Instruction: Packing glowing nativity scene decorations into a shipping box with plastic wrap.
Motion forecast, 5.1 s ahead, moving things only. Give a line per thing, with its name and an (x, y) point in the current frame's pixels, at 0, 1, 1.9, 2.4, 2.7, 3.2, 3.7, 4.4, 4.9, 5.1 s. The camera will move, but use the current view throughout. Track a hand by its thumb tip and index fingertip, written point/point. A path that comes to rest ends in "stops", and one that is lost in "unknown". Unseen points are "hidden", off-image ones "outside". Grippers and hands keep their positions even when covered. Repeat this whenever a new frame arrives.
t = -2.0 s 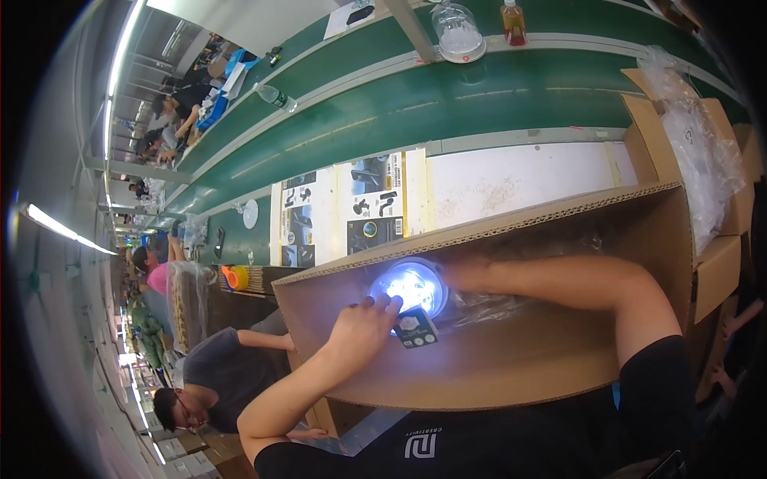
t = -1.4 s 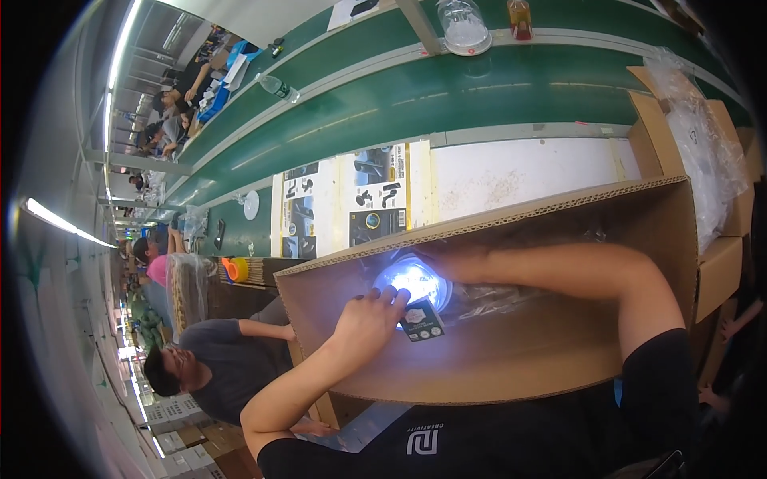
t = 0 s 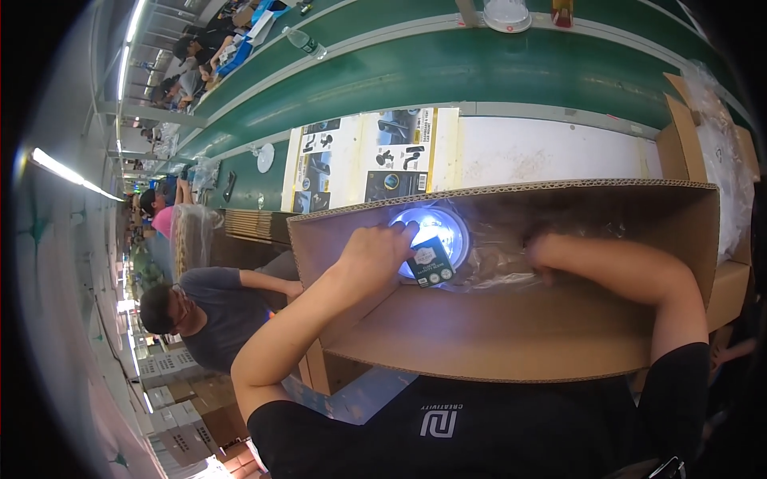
clear dome nativity light with green tag: (429, 243) (431, 244) (432, 242) (431, 243) (434, 239) (428, 194) stops
long open cardboard shipping box: (503, 281) (503, 281) (503, 281) (503, 281) (503, 281) (503, 281) (483, 252) (500, 187) (522, 160) (533, 151)
clear plastic wrap: (509, 257) (525, 246) (524, 248) (528, 262) (530, 262) (545, 218) stops
left hand: (407, 254)/(403, 234) (413, 256)/(407, 239) (413, 254)/(408, 234) (406, 255)/(410, 247) (418, 252)/(421, 244) (346, 235)/(334, 223) (329, 243)/(296, 201) (310, 80)/(305, 78) outside outside
right hand: (548, 274)/(539, 265) (489, 302)/(501, 288) (525, 301)/(527, 293) (489, 260)/(492, 245) (487, 262)/(494, 251) (575, 243)/(550, 216) (676, 161)/(663, 132) (627, 103)/(628, 94) (613, 86)/(617, 83) (612, 81)/(616, 79)

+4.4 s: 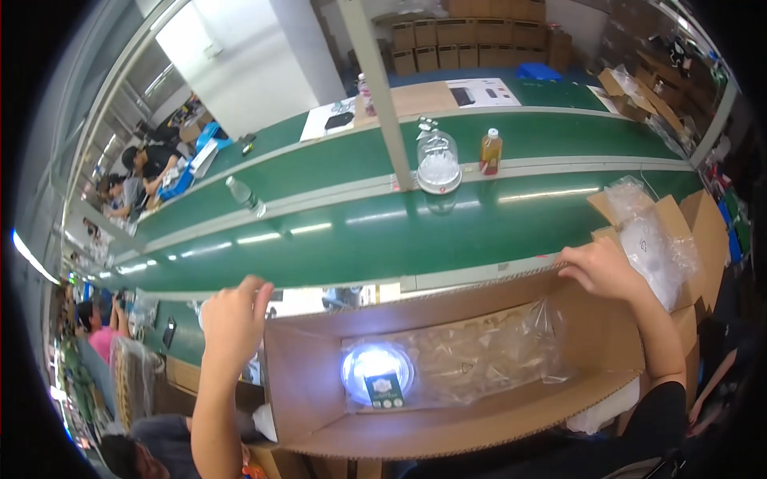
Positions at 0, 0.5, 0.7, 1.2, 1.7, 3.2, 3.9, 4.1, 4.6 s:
clear dome nativity light with green tag: (439, 162) (439, 164) (438, 170) (444, 180) (448, 188) (506, 294) (412, 394) (414, 372) (494, 357)
long open cardboard shipping box: (455, 365) (473, 343) (483, 335) (487, 339) (493, 343) (498, 359) stops
left hand: (277, 288)/(269, 281) (422, 140)/(428, 133) (429, 145)/(432, 134) (439, 152)/(436, 149) (441, 162)/(440, 154) (381, 316)/(361, 291) (292, 335)/(284, 311) (281, 346)/(277, 319) (416, 367)/(406, 350)
right hand: (564, 272)/(564, 264) (551, 259)/(554, 254) (550, 254)/(553, 250) (552, 261)/(554, 256) (553, 273)/(557, 266) (586, 345)/(583, 247) (542, 468)/outside (545, 447)/(551, 460) (581, 399)/(566, 344)

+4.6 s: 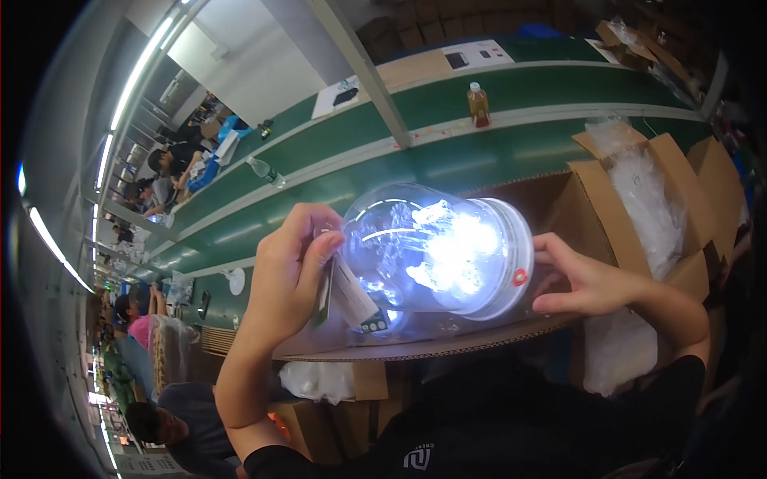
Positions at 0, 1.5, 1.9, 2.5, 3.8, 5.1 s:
clear dome nativity light with green tag: (434, 253) (443, 293) (452, 284) (447, 287) (437, 290) (438, 302)
clear plastic wrap: hidden (507, 307) (521, 277) (512, 260) (488, 268) (493, 298)
left hand: (337, 233)/(334, 223) (426, 303)/(422, 289) (426, 290)/(435, 276) (433, 298)/(432, 286) (392, 301)/(397, 279) (418, 314)/(412, 301)
right hand: (533, 307)/(519, 251) (473, 272)/(470, 274) (510, 306)/(507, 303) (514, 313)/(509, 307) (503, 307)/(504, 291) (507, 311)/(496, 287)

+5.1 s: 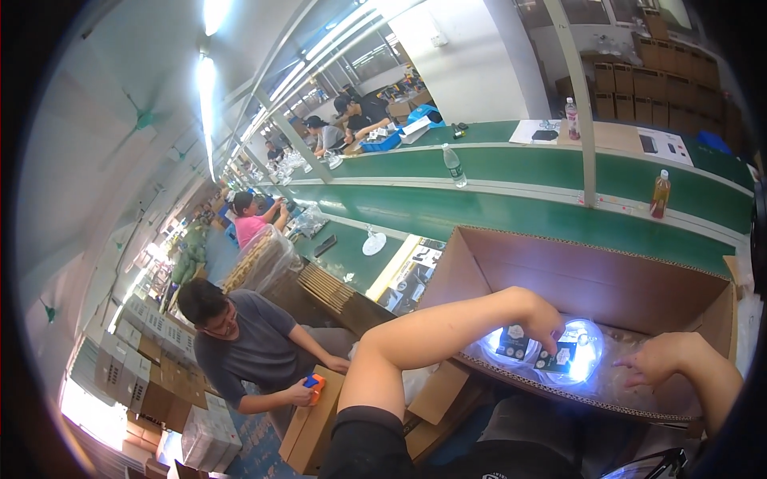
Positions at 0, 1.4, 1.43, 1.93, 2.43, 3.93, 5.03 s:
clear plastic wrap: (623, 365) (636, 386) stops
left hand: (549, 355)/(545, 342) (547, 351)/(550, 335) (547, 349)/(550, 333) (542, 345)/(549, 327) (546, 348)/(550, 330) (552, 341)/(558, 325) (576, 309)/(577, 303)
right hand: (622, 386)/(618, 362) (584, 385)/(566, 367) (584, 384)/(566, 366) (585, 381)/(578, 374) (593, 383)/(589, 378) (593, 378)/(591, 372) (590, 338)/(598, 316)

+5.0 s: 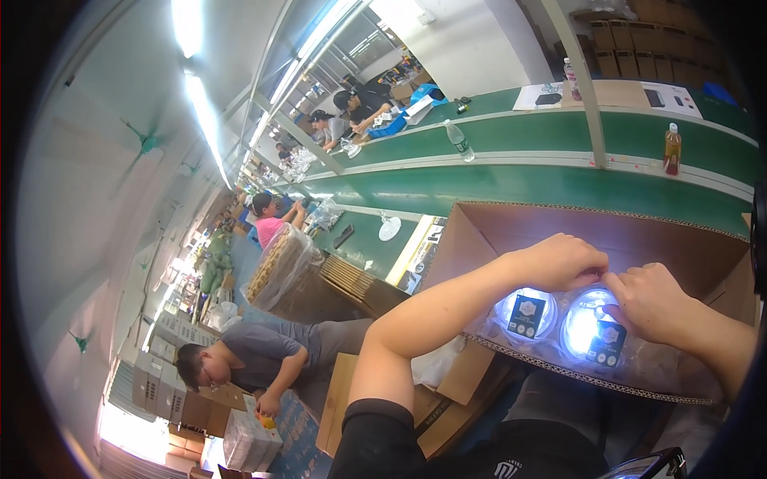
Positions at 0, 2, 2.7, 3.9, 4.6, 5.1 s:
left hand: (594, 280)/(594, 274) (591, 287)/(592, 282) (590, 290)/(590, 285) stops
right hand: (609, 312)/(617, 288) (611, 326)/(617, 297) (610, 329)/(617, 301) unknown

